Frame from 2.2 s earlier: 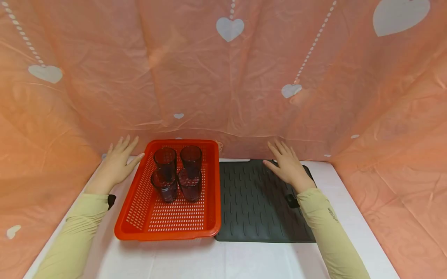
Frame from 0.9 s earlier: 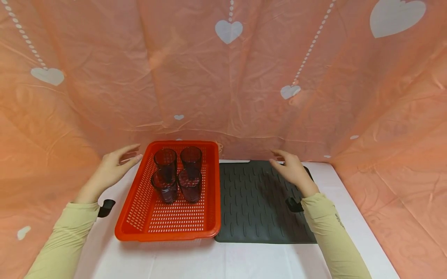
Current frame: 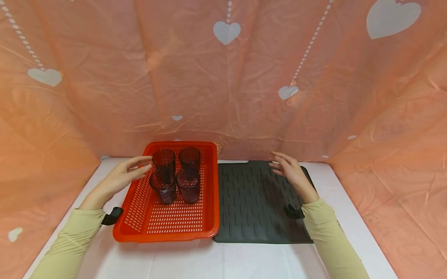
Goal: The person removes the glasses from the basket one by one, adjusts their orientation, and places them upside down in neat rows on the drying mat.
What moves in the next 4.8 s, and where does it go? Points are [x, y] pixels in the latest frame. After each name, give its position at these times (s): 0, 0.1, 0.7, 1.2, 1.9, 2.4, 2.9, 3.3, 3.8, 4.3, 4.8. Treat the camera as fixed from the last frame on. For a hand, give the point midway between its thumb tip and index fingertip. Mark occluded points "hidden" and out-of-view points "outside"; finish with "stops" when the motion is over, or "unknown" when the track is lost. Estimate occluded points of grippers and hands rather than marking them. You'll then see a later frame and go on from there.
dark purple translucent glass: [163, 187] [163, 187] [163, 187] [163, 187] [163, 187] [163, 187] [163, 187] [163, 187] [163, 191] [161, 191] [153, 181]
left hand: [148, 162] [150, 163] [154, 167] [159, 175] [162, 179] [159, 181] [157, 179] [159, 180] [159, 182] [158, 183] [146, 175]

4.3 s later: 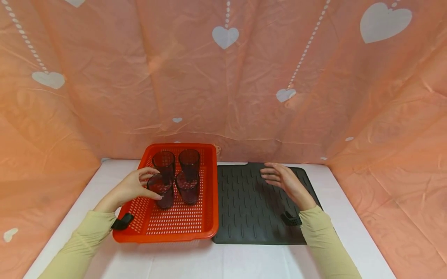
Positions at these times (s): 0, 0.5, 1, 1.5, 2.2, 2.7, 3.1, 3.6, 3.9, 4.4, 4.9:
dark purple translucent glass: [161, 191] [153, 182] [151, 171] [159, 165] [179, 158] [190, 154] [199, 154] [207, 156] [212, 158] [219, 164] [222, 165]
left hand: [158, 183] [146, 175] [143, 166] [150, 161] [166, 156] [176, 152] [183, 152] [188, 154] [193, 156] [199, 162] [201, 163]
right hand: [266, 163] [265, 162] [267, 162] [264, 162] [258, 160] [255, 157] [251, 156] [246, 156] [244, 156] [238, 158] [234, 159]

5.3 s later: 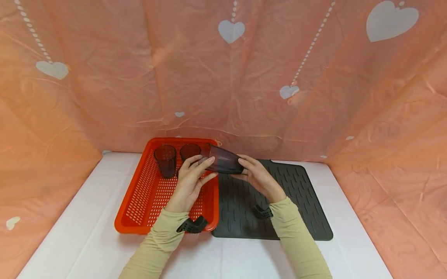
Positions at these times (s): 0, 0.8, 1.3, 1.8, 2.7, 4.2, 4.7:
dark purple translucent glass: [223, 160] [228, 159] [230, 159] [233, 159] [240, 160] [271, 168] [283, 170]
left hand: [203, 157] [206, 155] [208, 156] [210, 159] [209, 161] [176, 157] [172, 159]
right hand: [232, 158] [238, 158] [241, 157] [244, 155] [253, 153] [285, 162] [296, 164]

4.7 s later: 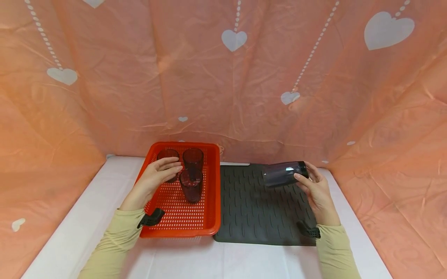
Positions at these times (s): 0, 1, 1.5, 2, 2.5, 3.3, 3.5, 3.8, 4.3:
dark purple translucent glass: [284, 174] [301, 178] [307, 181] [312, 184] [313, 188] stops
left hand: [176, 162] [184, 167] [185, 168] [185, 168] [185, 168] [185, 168] [185, 168] [186, 169] [189, 173]
right hand: [297, 168] [312, 173] [317, 175] [321, 179] [320, 178] [317, 179] [314, 180] stops

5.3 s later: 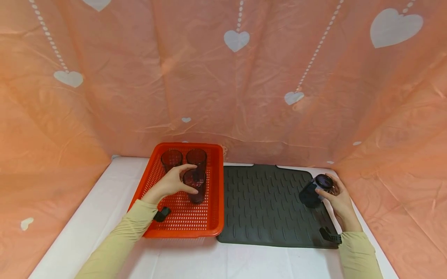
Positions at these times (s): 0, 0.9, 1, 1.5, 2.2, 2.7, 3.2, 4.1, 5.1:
dark purple translucent glass: [195, 188] [194, 187] [193, 187] [189, 187] [184, 185] [184, 180] [186, 177] [190, 175] [199, 167]
left hand: [195, 179] [193, 179] [191, 179] [184, 178] [177, 176] [173, 172] [173, 170] [176, 168] [180, 164]

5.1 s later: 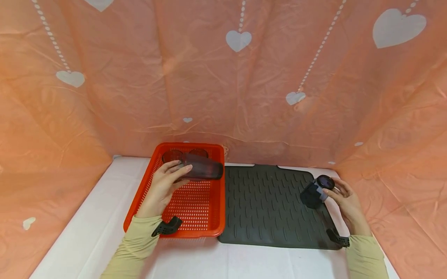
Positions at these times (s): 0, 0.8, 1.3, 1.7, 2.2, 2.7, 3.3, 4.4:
dark purple translucent glass: [200, 167] [206, 169] [211, 169] [219, 167] [229, 166] [236, 165] [241, 166] [250, 171]
left hand: [181, 164] [186, 168] [190, 167] [199, 164] [210, 164] [217, 163] [223, 166] [234, 168]
right hand: [326, 184] [326, 182] [327, 180] [328, 179] [329, 178] [328, 171] [312, 166] [283, 167]

